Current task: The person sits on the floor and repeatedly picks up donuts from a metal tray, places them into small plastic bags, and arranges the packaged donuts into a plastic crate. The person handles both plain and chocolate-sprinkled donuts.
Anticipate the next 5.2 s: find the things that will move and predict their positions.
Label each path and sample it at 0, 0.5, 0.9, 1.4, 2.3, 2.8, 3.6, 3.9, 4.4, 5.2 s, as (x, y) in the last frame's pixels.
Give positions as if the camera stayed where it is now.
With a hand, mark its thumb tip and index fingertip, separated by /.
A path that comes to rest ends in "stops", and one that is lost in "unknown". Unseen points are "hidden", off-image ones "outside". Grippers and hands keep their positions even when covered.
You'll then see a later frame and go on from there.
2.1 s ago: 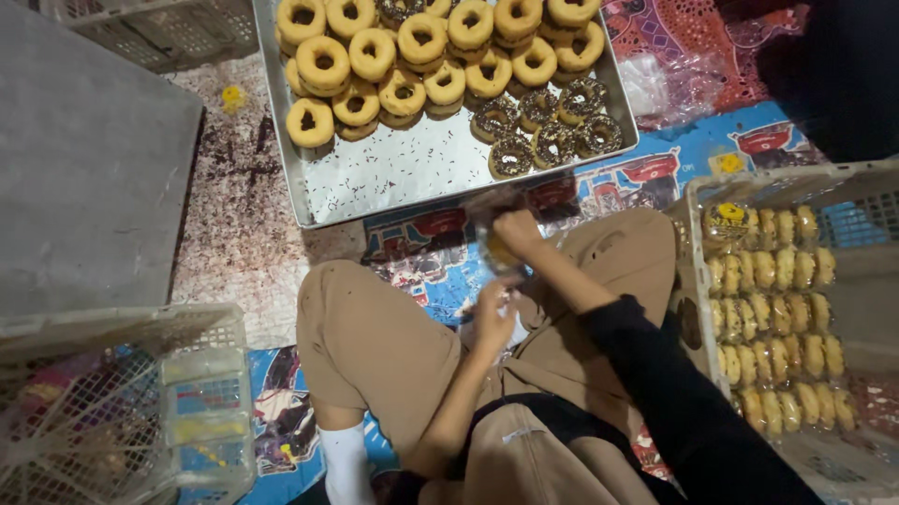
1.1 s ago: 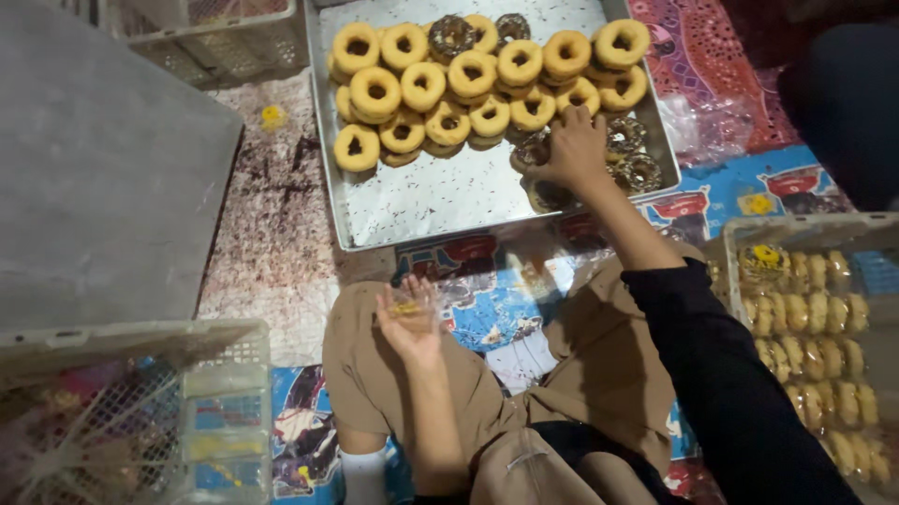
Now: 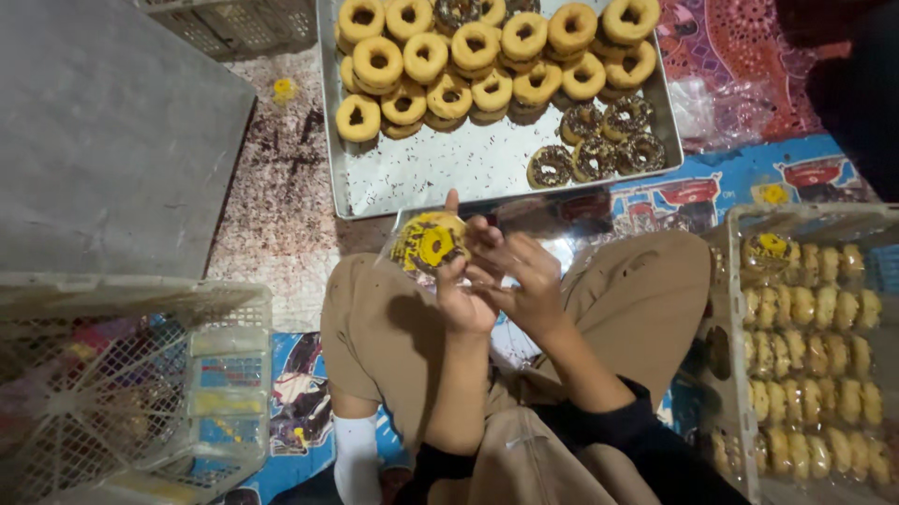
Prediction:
chocolate-sprinkled donut: (430, 244) (499, 308) (513, 270) (444, 306) (462, 238) (466, 244) stops
chocolate-sprinkled donut: (551, 167) (551, 167) (551, 167) (551, 167) (551, 167) (551, 167) (476, 198) (471, 267) (452, 242) (447, 263)
clear plastic bag with yellow logo: (427, 244) (503, 304) (518, 275) (445, 298) (462, 237) (466, 244) stops
clear plastic bag with yellow logo: hidden hidden hidden hidden hidden (582, 226) (407, 256) (431, 255) (445, 249) (513, 286)
left hand: (452, 257)/(448, 200) (460, 256)/(496, 240) (506, 295)/(496, 295) (418, 246)/(422, 244) (482, 243)/(467, 245) (561, 286)/(544, 256) (384, 258)/(403, 248) (396, 247)/(420, 235) (450, 250)/(427, 223) (495, 302)/(494, 289)
right hand: (480, 275)/(484, 246) (508, 291)/(502, 276) (522, 312)/(516, 297) (507, 287)/(490, 249) (520, 233)/(527, 226) (546, 282)/(555, 250) (494, 216)/(505, 192) (492, 292)/(505, 261) (477, 260)/(481, 235) (510, 293)/(510, 274)

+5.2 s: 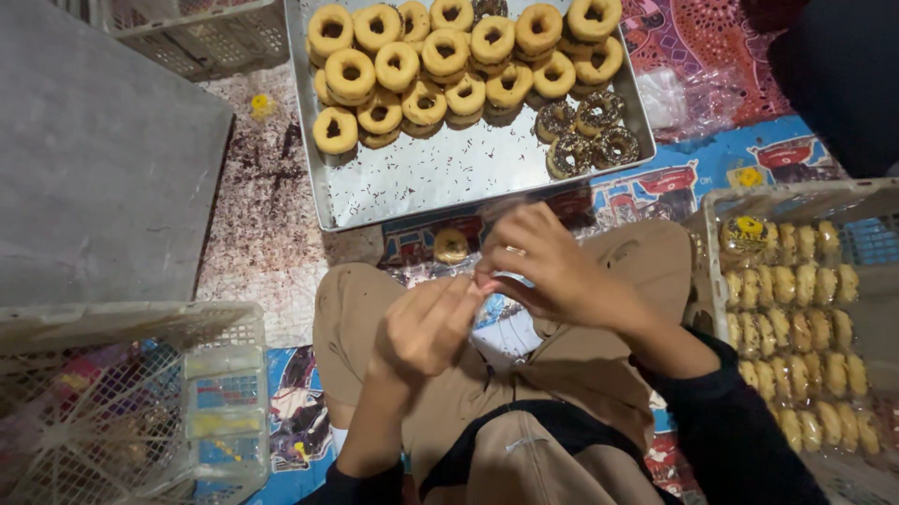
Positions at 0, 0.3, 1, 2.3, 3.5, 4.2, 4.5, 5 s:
chocolate-sprinkled donut: (423, 265) (419, 278) (420, 315) (754, 267) (745, 280) stops
chocolate-sprinkled donut: (555, 121) (555, 121) (555, 121) (555, 121) (555, 121) (555, 121) (557, 122) (508, 231)
clear plastic bag with yellow logo: (482, 282) (413, 278) (420, 315) (759, 265) (747, 279) stops
clear plastic bag with yellow logo: hidden hidden hidden hidden (602, 270) (498, 265) (424, 278) (426, 257)
left hand: (475, 298)/(474, 286) (393, 285)/(394, 273) (396, 315)/(393, 324) (555, 269)/(574, 274) (577, 296)/(580, 287) (475, 240)/(483, 243) (389, 268)/(401, 265) (396, 253)/(410, 243)
right hand: (491, 287)/(491, 269) (545, 263)/(534, 240) (453, 326)/(454, 309) (733, 289)/(778, 251) (560, 293)/(548, 273) (521, 328)/(504, 288) (540, 130)/(582, 125) (524, 240)/(533, 223)

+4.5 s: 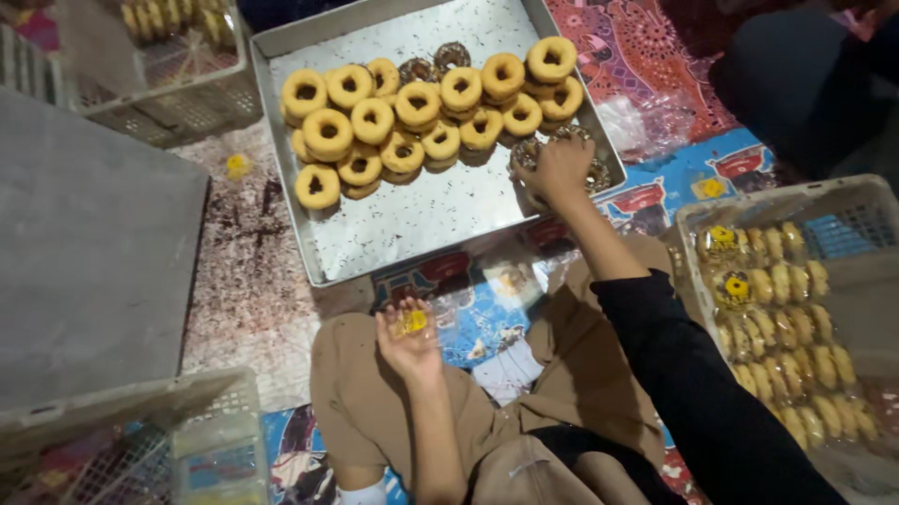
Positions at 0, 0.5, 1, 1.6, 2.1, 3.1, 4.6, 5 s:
chocolate-sprinkled donut: (528, 154) (493, 269) (411, 297) (489, 326) (471, 365) (387, 369) (425, 281) (425, 281)
clear plastic bag with yellow logo: (413, 321) (414, 300) (404, 295) (484, 325) (468, 364) (382, 360) (425, 281) (425, 281)
clear plastic bag with yellow logo: hidden hidden hidden hidden hidden hidden (475, 289) (393, 316)
left hand: (376, 315)/(388, 311) (382, 299)/(396, 287) (419, 302)/(377, 262) (475, 345)/(468, 335) (450, 365)/(447, 365) (343, 335)/(347, 335) (451, 272)/(462, 263) (357, 310)/(370, 299)
right hand: (513, 164)/(553, 156) (510, 280)/(517, 262) (456, 316)/(443, 282) (504, 321)/(491, 313) (533, 279)/(521, 270) (389, 312)/(393, 318) (499, 358)/(484, 315) (507, 192)/(553, 177)

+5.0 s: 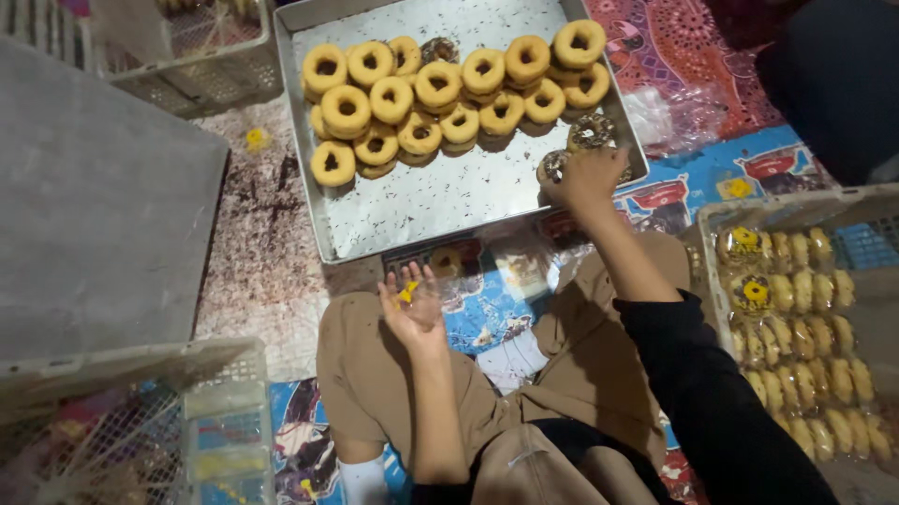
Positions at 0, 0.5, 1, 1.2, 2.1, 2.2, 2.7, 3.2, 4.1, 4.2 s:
chocolate-sprinkled donut: (447, 261) (447, 261) (447, 261) (447, 261) (447, 261) (447, 261) (447, 261) (554, 281) hidden hidden
chocolate-sprinkled donut: (558, 170) (453, 290) (488, 321) (507, 337) (419, 336) (406, 318) (473, 311) (557, 293) (728, 281) (750, 345)
clear plastic bag with yellow logo: (447, 261) (447, 261) (447, 261) (447, 261) (447, 261) (447, 261) (447, 261) (554, 281) hidden hidden
clear plastic bag with yellow logo: (412, 293) (434, 284) (449, 311) (508, 324) (418, 327) (406, 313) (466, 314) (554, 296) (728, 282) (752, 344)
left hand: (377, 285)/(390, 276) (389, 279)/(405, 253) (430, 286)/(430, 258) (483, 293)/(470, 286) (386, 282)/(389, 282) (380, 305)/(377, 309) (437, 305)/(423, 296) (536, 258)/(552, 281) (416, 280)/(441, 278) (390, 301)/(412, 295)
right hand: (533, 176)/(581, 164) (464, 312)/(472, 272) (474, 313)/(468, 298) (510, 279)/(507, 255) (474, 314)/(461, 291) (428, 283)/(428, 288) (479, 313)/(472, 293) (559, 289)/(563, 258) (701, 283)/(718, 291) (561, 271)/(557, 242)

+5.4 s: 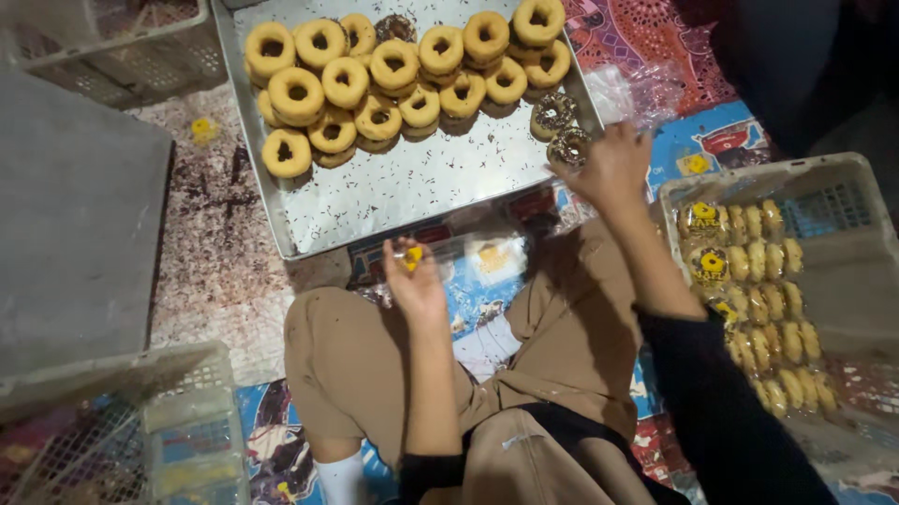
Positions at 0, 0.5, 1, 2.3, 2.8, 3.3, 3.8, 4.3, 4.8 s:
chocolate-sprinkled donut: (569, 149) (549, 133) (438, 274) (414, 336) (417, 331) (411, 337) (407, 342) (386, 352) (419, 264)
clear plastic bag with yellow logo: (417, 255) (411, 266) (426, 264) (413, 330) (420, 337) (436, 335) (406, 331) (388, 355) (419, 264)
left hand: (384, 244)/(394, 240) (377, 268)/(382, 261) (391, 266)/(392, 235) (414, 356)/(405, 349) (423, 360)/(408, 363) (432, 343)/(428, 332) (356, 306)/(352, 288) (364, 356)/(362, 366) (433, 261)/(418, 266)
right hand: (539, 174)/(584, 161) (539, 162)/(573, 115) (445, 296)/(454, 249) (528, 249)/(522, 230) (448, 357)/(425, 352) (466, 353)/(453, 345) (492, 280)/(481, 247) (413, 340)/(413, 350) (467, 228)/(464, 206)

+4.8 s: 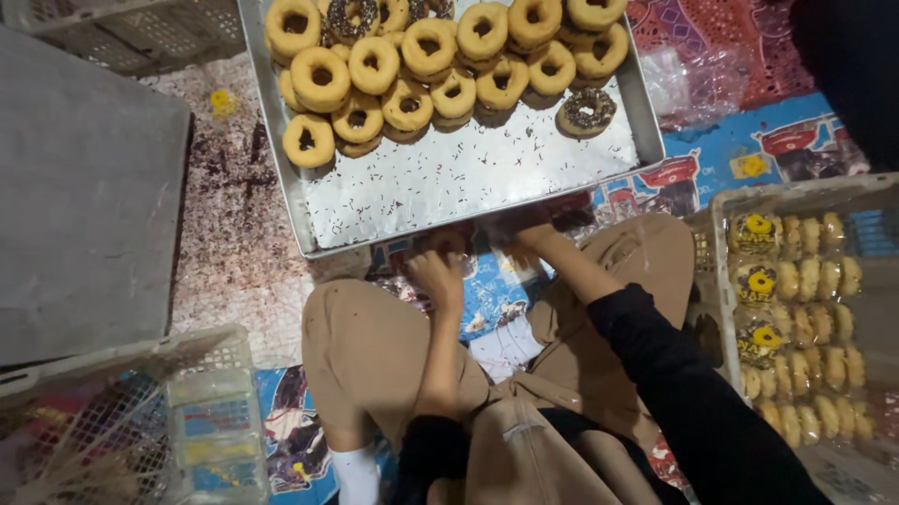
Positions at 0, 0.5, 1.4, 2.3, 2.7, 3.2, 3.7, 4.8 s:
chocolate-sprinkled donut: (586, 111) (586, 111) (449, 319) (452, 335) (454, 345) (393, 306) (411, 295) (442, 270)
clear plastic bag with yellow logo: hidden (587, 231) (400, 282) (457, 337) (456, 336) (393, 302) (410, 294) (442, 270)
clear plastic bag with yellow logo: hidden hidden hidden hidden hidden (522, 283) hidden (408, 262)
left hand: (455, 253)/(439, 257) (529, 283)/(512, 247) (359, 289)/(374, 248) (458, 356)/(447, 350) (452, 387)/(443, 377) (370, 275)/(367, 282) (393, 303)/(355, 298) (372, 255)/(382, 250)
right hand: (493, 219)/(491, 195) (544, 291)/(543, 262) (464, 342)/(470, 300) (478, 344)/(468, 337) (477, 356)/(474, 348) (413, 280)/(410, 270) (501, 270)/(501, 263) (555, 54)/(576, 16)

